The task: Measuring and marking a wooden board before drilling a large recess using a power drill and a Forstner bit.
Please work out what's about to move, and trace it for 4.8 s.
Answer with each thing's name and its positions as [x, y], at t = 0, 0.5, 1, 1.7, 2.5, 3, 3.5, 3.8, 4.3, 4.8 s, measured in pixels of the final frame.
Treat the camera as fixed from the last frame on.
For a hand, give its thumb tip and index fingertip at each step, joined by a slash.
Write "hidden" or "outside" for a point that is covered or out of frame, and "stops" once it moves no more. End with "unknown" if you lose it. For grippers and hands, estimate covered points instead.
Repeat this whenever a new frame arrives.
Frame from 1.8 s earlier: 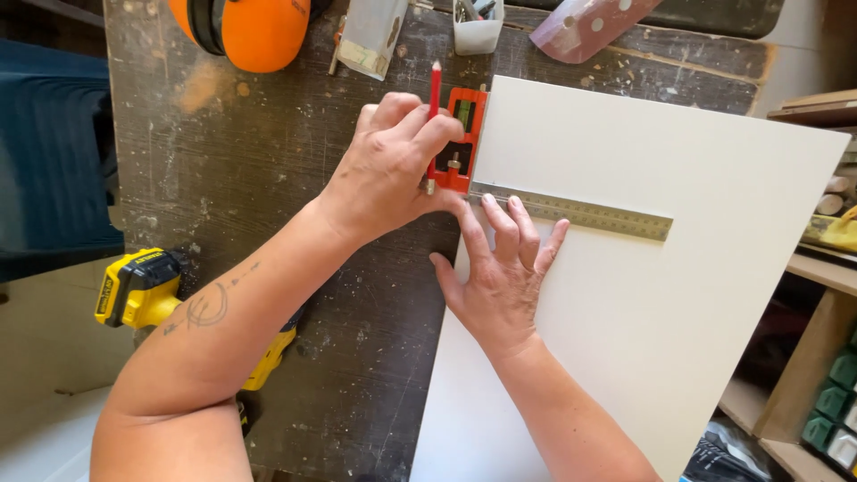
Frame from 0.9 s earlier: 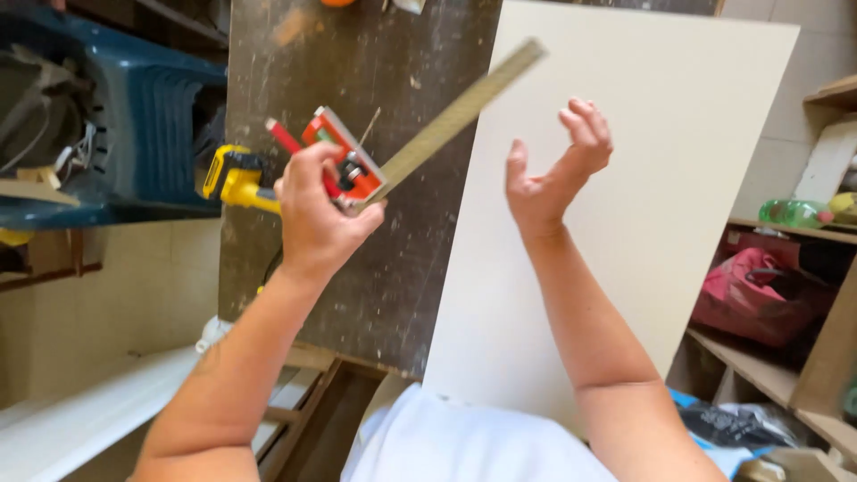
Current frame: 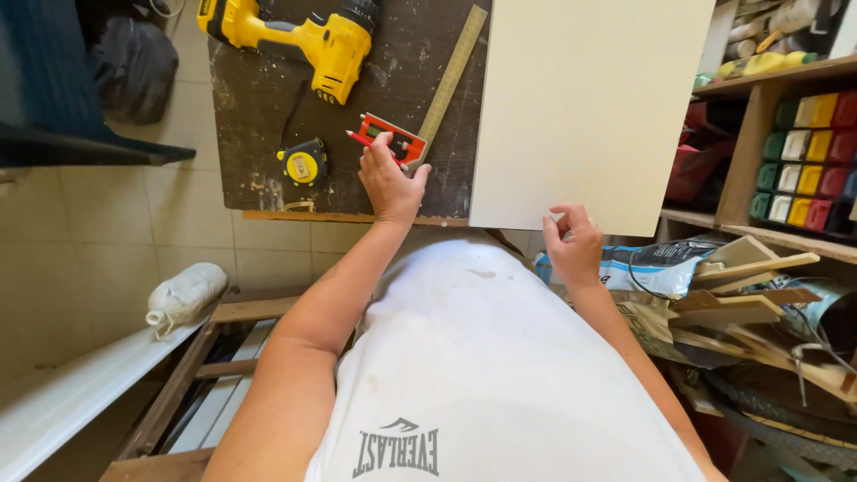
red pencil: [371, 145] [408, 93] [413, 66] [398, 82] stops
yellow and black cordless drill: [311, 40] [311, 40] [311, 40] [324, 45] [281, 174] [265, 193] [255, 258] [221, 302] [116, 309] outside
thin twist drill bit: outside outside outside outside [389, 47] [357, 28] [400, 11] [401, 13] [405, 26] [405, 26]
left hand: [428, 171]/[389, 135] [408, 123]/[416, 116] [396, 93]/[408, 85] [315, 71]/[329, 18] [357, 209]/[355, 204] [322, 227]/[324, 191] [297, 263]/[295, 260] [271, 295]/[261, 292] [169, 297]/[167, 303] outside
right hand: [550, 218]/[552, 213] [537, 237]/[538, 232] [563, 229]/[565, 225] [503, 172]/[504, 165] [317, 63]/[331, 79] [339, 63]/[313, 57] [402, 35]/[412, 34] [409, 35]/[414, 23] [332, 94]/[334, 83] [151, 159]/[153, 149]

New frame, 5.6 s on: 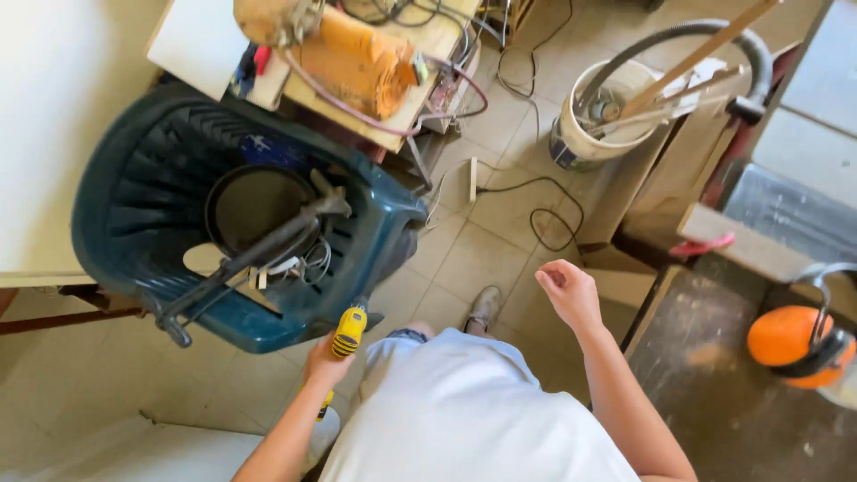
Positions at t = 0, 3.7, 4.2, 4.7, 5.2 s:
yellow and black cordless drill: [349, 331] hidden hidden [494, 267] [519, 339]
steel Forstner bit: hidden hidden outside outside [335, 262]
right hand: [539, 278]/[541, 273] outside outside outside [339, 253]/[287, 267]

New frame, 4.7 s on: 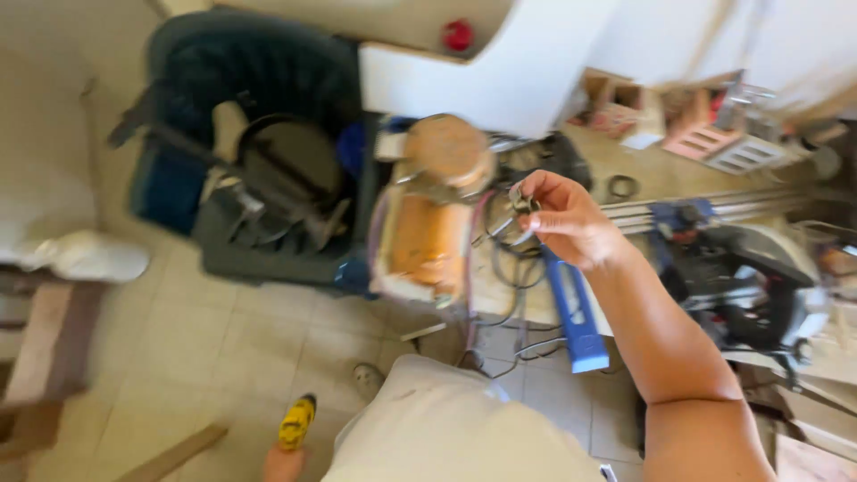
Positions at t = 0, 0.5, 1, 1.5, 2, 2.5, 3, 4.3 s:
yellow and black cordless drill: [297, 422] outside outside outside outside outside outside outside
steel Forstner bit: [509, 217] [88, 379] outside outside outside outside hidden outside
left hand: [300, 456]/[297, 457] outside outside outside outside outside outside outside
right hand: [523, 227]/[523, 198] [98, 380]/[65, 332] outside outside outside outside outside unknown

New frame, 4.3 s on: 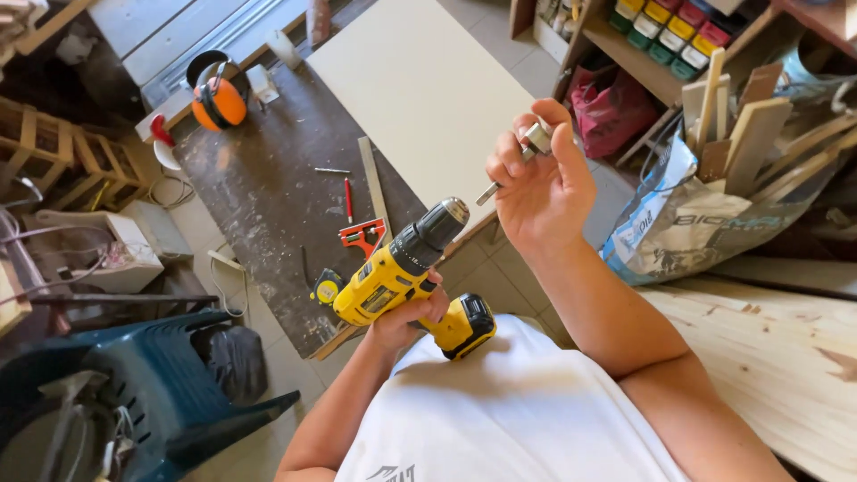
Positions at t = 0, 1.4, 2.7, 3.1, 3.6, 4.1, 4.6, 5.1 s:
yellow and black cordless drill: [391, 277] [371, 250] [373, 262] [383, 267] [378, 274] [360, 252] [382, 251] [385, 253]
steel Forstner bit: [520, 157] [412, 117] [393, 115] [393, 122] [381, 140] [330, 113] [339, 115] [347, 115]
left hand: [430, 306]/[440, 279] [419, 244]/[419, 240] [432, 252]/[416, 249] [430, 248]/[427, 243] [433, 262]/[425, 252] [413, 235]/[403, 235] [397, 241]/[388, 242] [401, 244]/[387, 245]
right hand: [563, 127]/[541, 107] [355, 149]/[351, 140] [372, 187]/[323, 149] [356, 195]/[345, 186] [337, 209]/[329, 197] [341, 209]/[318, 203] [372, 212]/[332, 219] [381, 193]/[333, 220]

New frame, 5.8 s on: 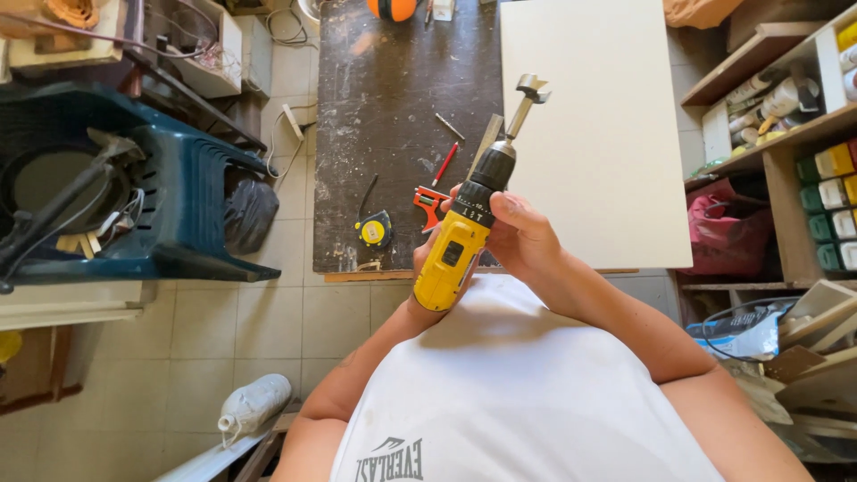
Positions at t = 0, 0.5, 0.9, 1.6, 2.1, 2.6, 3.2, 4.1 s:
yellow and black cordless drill: [458, 244] [452, 252] [391, 275] [357, 276] [454, 237] [521, 230] [528, 222] [526, 220]
steel Forstner bit: [524, 107] [486, 129] [448, 159] [425, 197] [509, 198] [545, 192] stops
left hand: [480, 251]/[465, 224] [456, 250]/[439, 223] [410, 278]/[399, 258] [372, 286]/[363, 273] [431, 252]/[426, 248] [484, 256]/[481, 248] [496, 250]/[490, 239] [497, 248]/[490, 240]
right hand: [495, 197]/[455, 192] [461, 201]/[455, 210] [429, 243]/[414, 238] [365, 279]/[369, 257] [409, 276]/[408, 243] [534, 241]/[506, 229] [550, 226]/[525, 216] [548, 222]/[522, 211]

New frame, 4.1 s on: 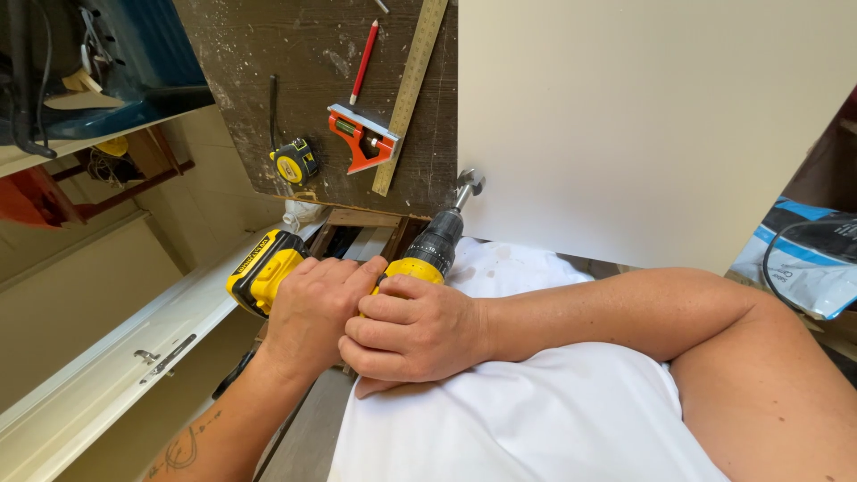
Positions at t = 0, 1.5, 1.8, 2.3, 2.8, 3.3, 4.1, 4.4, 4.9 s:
yellow and black cordless drill: [408, 270] [411, 266] [411, 267] [410, 265] [411, 265] [412, 265] [411, 263] [412, 256] [417, 248]
steel Forstner bit: [466, 190] [466, 186] [466, 186] [467, 186] [467, 188] [467, 187] [468, 187] [467, 185] [461, 172]
left hand: [379, 288]/[379, 264] [381, 289]/[381, 262] [380, 290]/[381, 262] [379, 287]/[380, 263] [377, 287]/[381, 262] [378, 287]/[381, 261] [380, 287]/[381, 259] [384, 290]/[377, 272] [387, 308]/[371, 297]
right hand: [350, 396]/[340, 347] [355, 392]/[342, 344] [354, 391]/[343, 344] [356, 391]/[343, 343] [356, 390]/[344, 343] [356, 390]/[344, 343] [353, 384]/[342, 341] [353, 358]/[338, 340] [352, 342]/[354, 326]

